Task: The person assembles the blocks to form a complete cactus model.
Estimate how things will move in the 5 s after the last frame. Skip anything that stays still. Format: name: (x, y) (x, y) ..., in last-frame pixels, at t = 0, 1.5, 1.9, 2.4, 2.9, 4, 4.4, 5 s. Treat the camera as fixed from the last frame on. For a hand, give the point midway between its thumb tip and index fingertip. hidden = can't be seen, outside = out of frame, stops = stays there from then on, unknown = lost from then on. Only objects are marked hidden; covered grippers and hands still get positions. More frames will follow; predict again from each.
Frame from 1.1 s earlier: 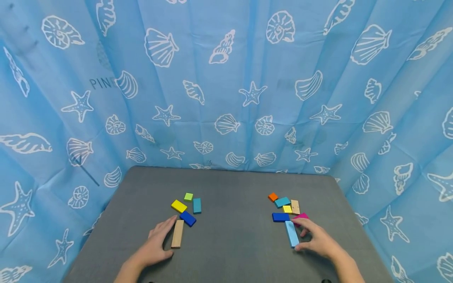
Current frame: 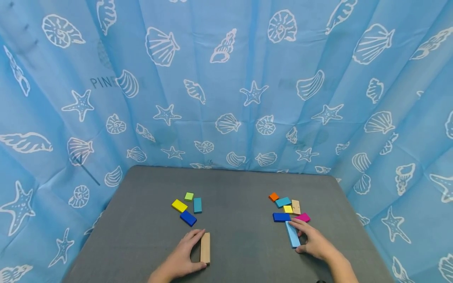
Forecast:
long natural wood block: (205, 248) (242, 261) stops
long light blue block: (293, 234) (287, 234) (276, 228) (261, 226) (250, 226) (240, 232) stops
left hand: (212, 245) (248, 263) (248, 263) (247, 262) (246, 262) (245, 261) (246, 259) (247, 250)
right hand: (296, 237) (289, 235) (279, 229) (264, 226) (253, 226) (243, 232) (242, 231) (267, 213)

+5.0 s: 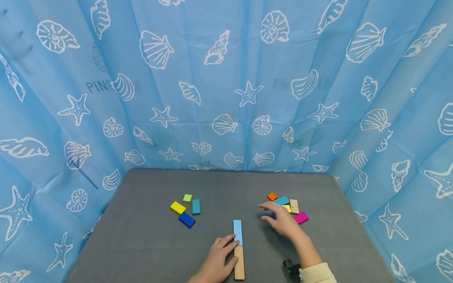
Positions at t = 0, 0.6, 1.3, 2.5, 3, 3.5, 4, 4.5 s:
small yellow square block: (287, 208) (287, 208) (286, 208) (271, 205) (258, 205) (248, 206) (240, 210) (237, 215)
right hand: (264, 213) (288, 204) (291, 210) (274, 205) (262, 206) (251, 207) (244, 210) (241, 215)

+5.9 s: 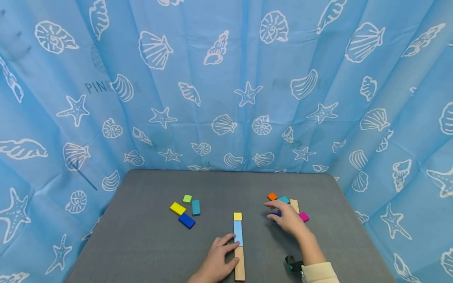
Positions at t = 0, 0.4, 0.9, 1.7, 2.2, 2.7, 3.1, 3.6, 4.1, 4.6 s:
magenta block: (304, 217) (304, 217) (300, 219) (292, 217) (273, 216) (262, 217) (256, 219) (251, 225) stops
right hand: (271, 211) (292, 214) (304, 221) (295, 220) (278, 218) (267, 219) (259, 220) (253, 226) (252, 227) (266, 215)

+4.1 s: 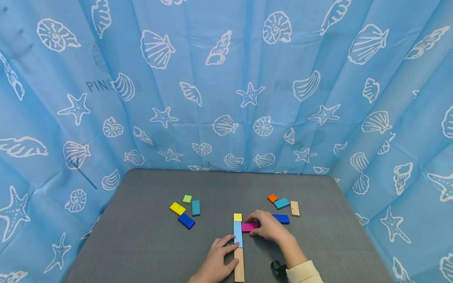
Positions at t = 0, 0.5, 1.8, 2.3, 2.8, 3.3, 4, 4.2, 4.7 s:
short natural wood block: (294, 208) (294, 208) (295, 207) (297, 207) (291, 205) (278, 204) (262, 207) (258, 209) (255, 213)
right hand: (252, 228) (266, 216) (299, 207) (300, 208) (293, 206) (281, 204) (266, 207) (261, 209) (257, 215)

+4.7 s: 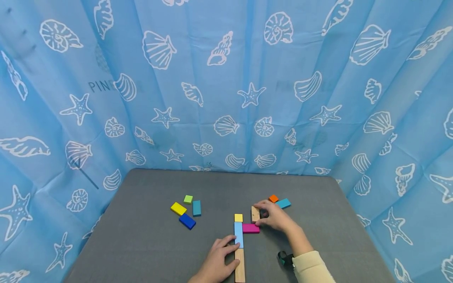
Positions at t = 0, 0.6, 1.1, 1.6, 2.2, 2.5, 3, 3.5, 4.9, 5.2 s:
dark blue block: hidden hidden hidden hidden (281, 218) (282, 219) (280, 219) (279, 212) (255, 197) (253, 200)
right hand: (258, 215) (258, 216) (261, 212) (272, 211) (283, 214) (287, 217) (287, 221) (284, 211) (260, 197) (258, 199)

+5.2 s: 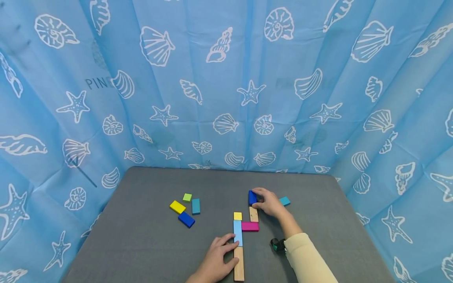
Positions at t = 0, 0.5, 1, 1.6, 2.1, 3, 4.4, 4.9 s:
teal block: (196, 206) (196, 206) (196, 206) (196, 206) (196, 206) (196, 206) (213, 209) (224, 202)
left hand: (246, 252) (246, 252) (246, 252) (246, 252) (246, 252) (217, 215) (219, 210) (228, 202)
right hand: (257, 198) (256, 199) (256, 199) (255, 204) (256, 214) (256, 215) unknown

